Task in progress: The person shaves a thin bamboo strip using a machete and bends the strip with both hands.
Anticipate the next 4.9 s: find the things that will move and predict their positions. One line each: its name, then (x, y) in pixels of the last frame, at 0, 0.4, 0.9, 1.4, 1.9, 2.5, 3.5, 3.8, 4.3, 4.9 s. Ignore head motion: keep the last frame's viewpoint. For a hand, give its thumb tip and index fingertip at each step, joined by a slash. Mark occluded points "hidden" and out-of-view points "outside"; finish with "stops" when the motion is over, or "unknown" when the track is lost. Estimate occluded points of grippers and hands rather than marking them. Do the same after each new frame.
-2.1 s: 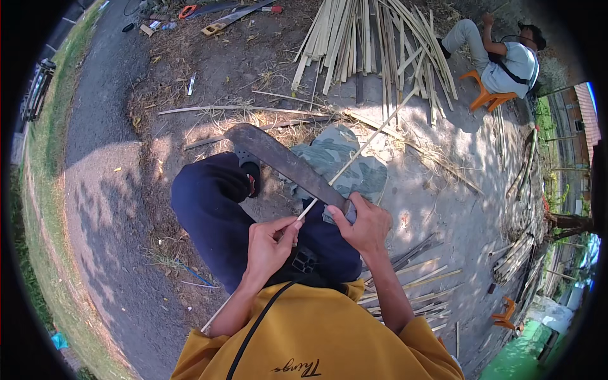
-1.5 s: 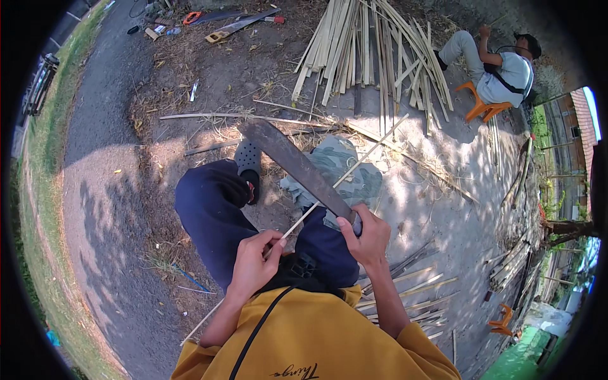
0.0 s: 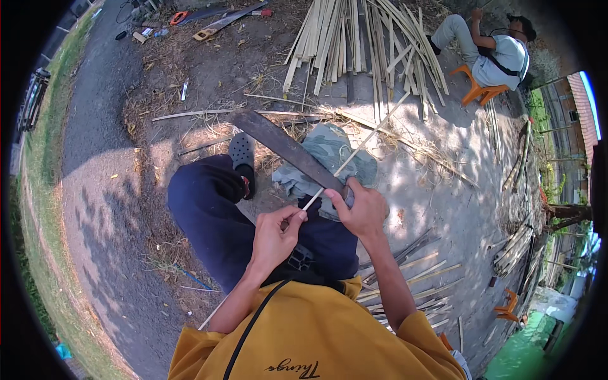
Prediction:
machete: (295, 154) (296, 152) (286, 160) (298, 150) (301, 150) (288, 153) (362, 131) (382, 123) (328, 128) (289, 149)
thin shaved bamboo strip: (308, 206) (283, 234) (236, 280) (242, 246) (256, 241) (258, 250) (222, 236) (245, 222) (259, 234) (256, 242)
left hand: (301, 209)/(303, 213) (277, 238)/(279, 241) (221, 295)/(222, 299) (269, 243)/(253, 219) (303, 199)/(304, 204) (300, 206)/(300, 212) (247, 213)/(249, 220) (293, 172)/(292, 178) (315, 176)/(315, 184) (304, 184)/(305, 189)
right hand: (326, 189)/(348, 189) (327, 188)/(347, 187) (323, 190)/(342, 187) (328, 185)/(345, 185) (330, 187)/(348, 184) (322, 192)/(342, 190) (377, 190)/(375, 203) (394, 184)/(385, 200) (357, 176)/(363, 182) (324, 180)/(345, 180)

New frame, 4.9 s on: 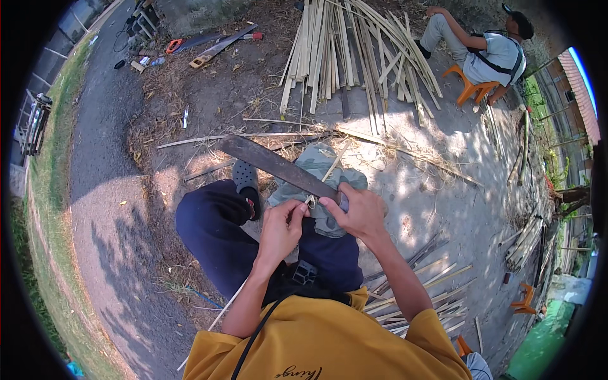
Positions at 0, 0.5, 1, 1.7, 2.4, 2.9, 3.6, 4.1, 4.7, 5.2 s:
machete: (287, 171) (294, 162) (293, 165) (296, 161) (298, 162) (298, 163) (301, 164) (338, 152) (380, 215) (375, 221)
thin shaved bamboo strip: (261, 260) (261, 262) (261, 265) (257, 273) (258, 279) (253, 284) (248, 294) (184, 297) (222, 164) (247, 146)
left hand: (303, 203)/(304, 208) (298, 212)/(298, 217) (296, 218)/(297, 225) (293, 223)/(294, 227) (300, 219)/(301, 221) (296, 229)/(298, 230) (291, 235)/(292, 235) (197, 264)/(201, 271) (259, 146)/(255, 146) (291, 132)/(286, 131)
right hand: (322, 197)/(343, 196) (325, 192)/(343, 193) (325, 194)/(343, 193) (327, 191)/(344, 191) (330, 190)/(347, 187) (332, 194)/(349, 190) (332, 190)/(349, 185) (353, 179)/(356, 190) (373, 226)/(378, 235) (387, 203)/(395, 195)

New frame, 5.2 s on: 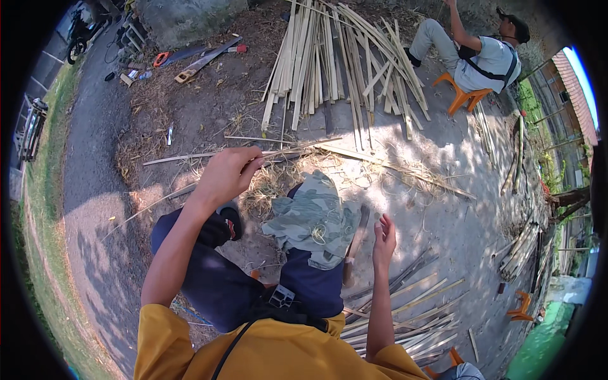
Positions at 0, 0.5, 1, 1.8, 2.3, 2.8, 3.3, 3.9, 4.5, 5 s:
thin shaved bamboo strip: (219, 174) (210, 178) (210, 180) (224, 178) (233, 178) (226, 186) (210, 186) (200, 174) (245, 145) (257, 156)
left hand: (262, 159)/(258, 157) (258, 158)/(253, 157) (257, 160)/(253, 158) (266, 166)/(263, 163) (283, 178)/(282, 172) (268, 184)/(265, 178) (247, 174)/(250, 169) (281, 185)/(281, 159) (115, 164)/(103, 141) (113, 176)/(108, 174)
right hand: (371, 226)/(382, 216) (323, 226)/(329, 201) (334, 222)/(334, 208) (388, 237)/(386, 227) (373, 189)/(379, 172) (376, 184)/(377, 176) (397, 181)/(397, 184) (353, 182)/(349, 166) (437, 174)/(434, 166) (443, 168)/(449, 169)

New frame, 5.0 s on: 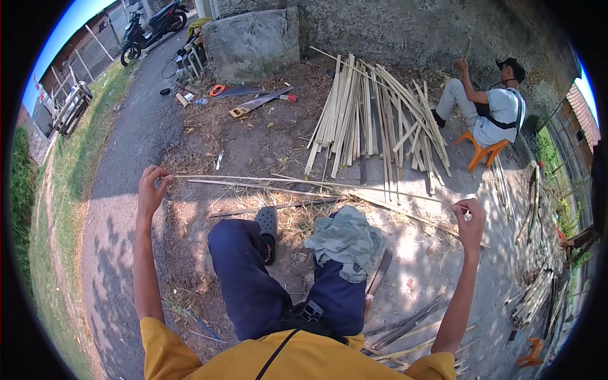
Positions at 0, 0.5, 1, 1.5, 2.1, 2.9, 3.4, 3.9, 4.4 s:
thin shaved bamboo strip: (313, 182) (316, 191) (311, 183) (313, 189) (316, 181) (310, 152) (310, 144) (311, 178) (310, 159)
left hand: (170, 175)/(165, 172) (176, 191)/(166, 168) (174, 179)/(163, 162) (167, 178)/(165, 175) (169, 182)/(166, 179) (170, 181)/(165, 185) (172, 181)/(165, 186) (166, 182)/(159, 182) (167, 180)/(160, 181)

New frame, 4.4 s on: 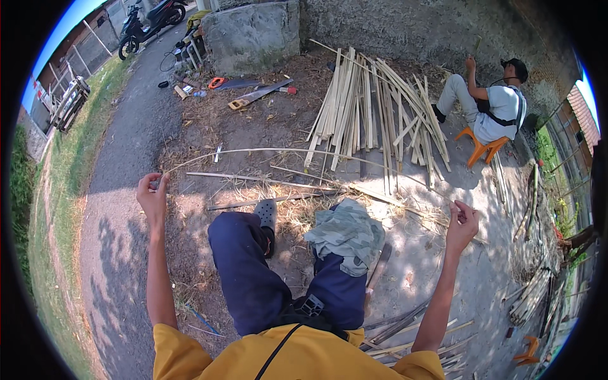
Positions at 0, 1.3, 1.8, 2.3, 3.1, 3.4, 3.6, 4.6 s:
thin shaved bamboo strip: (312, 151) (310, 140) (313, 153) (312, 149) (313, 169) stops

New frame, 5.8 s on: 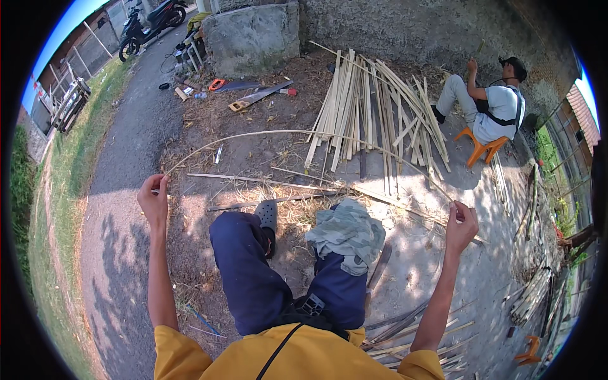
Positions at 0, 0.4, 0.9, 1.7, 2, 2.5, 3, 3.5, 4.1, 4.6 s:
thin shaved bamboo strip: (312, 132) (312, 133) (312, 137) (312, 130) (312, 132) (309, 151) (308, 147) (309, 136) (309, 137) (308, 177)

